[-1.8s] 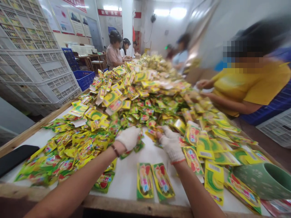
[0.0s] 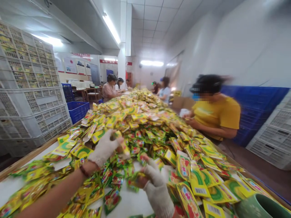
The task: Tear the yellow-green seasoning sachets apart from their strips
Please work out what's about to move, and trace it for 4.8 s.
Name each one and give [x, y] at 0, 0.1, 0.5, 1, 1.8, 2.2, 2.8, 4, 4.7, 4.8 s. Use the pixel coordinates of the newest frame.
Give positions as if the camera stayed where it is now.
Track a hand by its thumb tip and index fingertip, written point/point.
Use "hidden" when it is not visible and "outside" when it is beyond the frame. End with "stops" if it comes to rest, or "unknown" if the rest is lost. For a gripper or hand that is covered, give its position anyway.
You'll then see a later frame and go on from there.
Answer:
yellow-green watermelon-print packet: [122, 145] [131, 159] [132, 177] [132, 186] [133, 182] [133, 180] [135, 186] [137, 189] [127, 201] outside
bunch of small yellow-green sachets: [137, 179] [136, 179] [145, 180] [141, 185] [143, 177] hidden hidden hidden hidden hidden
left hand: [123, 139]/[118, 134] [129, 147]/[124, 146] [129, 176]/[134, 162] [136, 191]/[132, 174] [136, 184]/[132, 173] [135, 180]/[130, 171] [138, 182]/[135, 171] [143, 202]/[140, 201] [132, 203]/[130, 204] [126, 199]/[125, 197]
right hand: [140, 177]/[139, 171] [140, 177]/[140, 171] [143, 172]/[144, 175] [141, 178]/[142, 184] [142, 176]/[145, 173] [136, 176]/[133, 175] [138, 178]/[138, 172] [140, 175]/[137, 171] [148, 166]/[144, 158] [144, 169]/[142, 165]

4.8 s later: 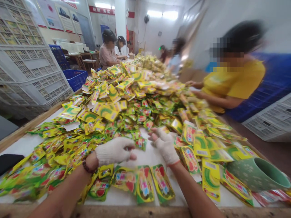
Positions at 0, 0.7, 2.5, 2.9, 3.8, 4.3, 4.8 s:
yellow-green watermelon-print packet: hidden hidden hidden [138, 134] [138, 143] [139, 142] [140, 140]
bunch of small yellow-green sachets: hidden [143, 148] [150, 136] [153, 138] [150, 143] [148, 140] hidden
left hand: [135, 155]/[133, 153] [100, 138]/[102, 139] unknown
right hand: [151, 133]/[149, 130] [144, 147]/[141, 140] [156, 131]/[150, 131] [153, 131]/[151, 133] [151, 140]/[150, 142] [150, 136]/[152, 133] [147, 140]/[143, 140]

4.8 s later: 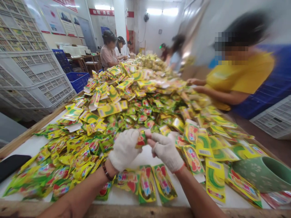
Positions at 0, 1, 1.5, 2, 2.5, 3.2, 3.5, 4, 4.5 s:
yellow-green watermelon-print packet: [140, 140] [144, 144] [143, 150] [142, 149] [143, 148] [153, 175] stops
bunch of small yellow-green sachets: hidden hidden hidden hidden hidden hidden [100, 127] [145, 134] [153, 130]
left hand: [140, 145]/[139, 136] [149, 146]/[145, 134] [150, 156]/[149, 152] [150, 155]/[147, 152] [148, 157]/[145, 155] [116, 127]/[115, 129] [97, 127]/[99, 124] [140, 130]/[137, 127] unknown
right hand: [147, 140]/[143, 140] [150, 135]/[150, 135] [150, 137]/[144, 136] [147, 142]/[142, 135] [149, 140]/[143, 136] [149, 145]/[148, 149] [144, 147]/[143, 146] [148, 136]/[145, 132] [155, 132]/[155, 132]

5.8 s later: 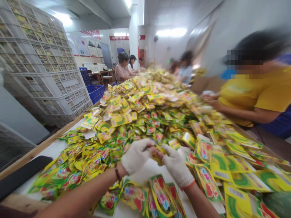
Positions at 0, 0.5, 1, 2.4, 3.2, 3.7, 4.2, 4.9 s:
yellow-green watermelon-print packet: hidden [130, 118] [149, 147] [154, 157] [154, 154] [153, 162] [153, 161] [150, 160]
bunch of small yellow-green sachets: [157, 154] [158, 151] [162, 148] hidden hidden hidden hidden hidden
left hand: [153, 144]/[150, 146] [129, 125]/[129, 125] [144, 152]/[148, 137] [155, 154]/[155, 145] [158, 161]/[157, 149] [159, 171]/[156, 165] [162, 169]/[160, 163] [156, 168]/[159, 157]
right hand: [157, 151]/[156, 148] [158, 150]/[155, 142] [166, 142]/[163, 143] [159, 152]/[156, 148] [159, 150]/[161, 147] [161, 149]/[153, 146] [158, 154]/[153, 144] [157, 153]/[154, 149]

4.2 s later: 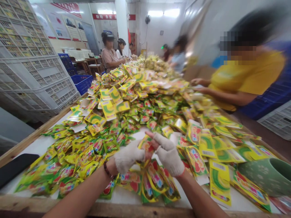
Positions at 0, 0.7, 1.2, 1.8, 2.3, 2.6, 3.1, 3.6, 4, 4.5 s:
yellow-green watermelon-print packet: [146, 148] [143, 147] [143, 146] [143, 144] [142, 145] [144, 138] [145, 146] [144, 147] [145, 139] [144, 148]
left hand: [155, 155]/[153, 150] [150, 154]/[153, 143] [148, 155]/[153, 140] [149, 153]/[150, 143] [149, 149]/[148, 145] [149, 141]/[151, 136] [142, 137]/[141, 136] [140, 139]/[141, 139] [144, 139]/[143, 128] [152, 155]/[150, 151]
right hand: [151, 141]/[146, 132] [151, 140]/[147, 137] [151, 139]/[148, 138] [151, 139]/[149, 137] [151, 141]/[148, 139] [150, 141]/[149, 135] [150, 142]/[147, 141] [151, 143]/[147, 142] [152, 139]/[150, 135] [155, 138]/[153, 139]

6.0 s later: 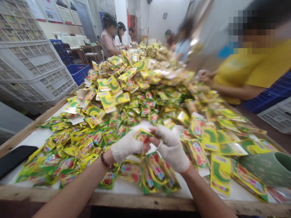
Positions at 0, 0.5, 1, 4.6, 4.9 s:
yellow-green watermelon-print packet: [143, 139] [140, 147] [143, 147] [143, 144] [143, 144]
left hand: [152, 149]/[152, 143] [149, 150]/[146, 147] [116, 128]/[114, 128] unknown
right hand: [151, 137]/[147, 133] [145, 137]/[141, 140] [150, 134]/[150, 137] [152, 128]/[150, 127] [157, 123]/[158, 128]

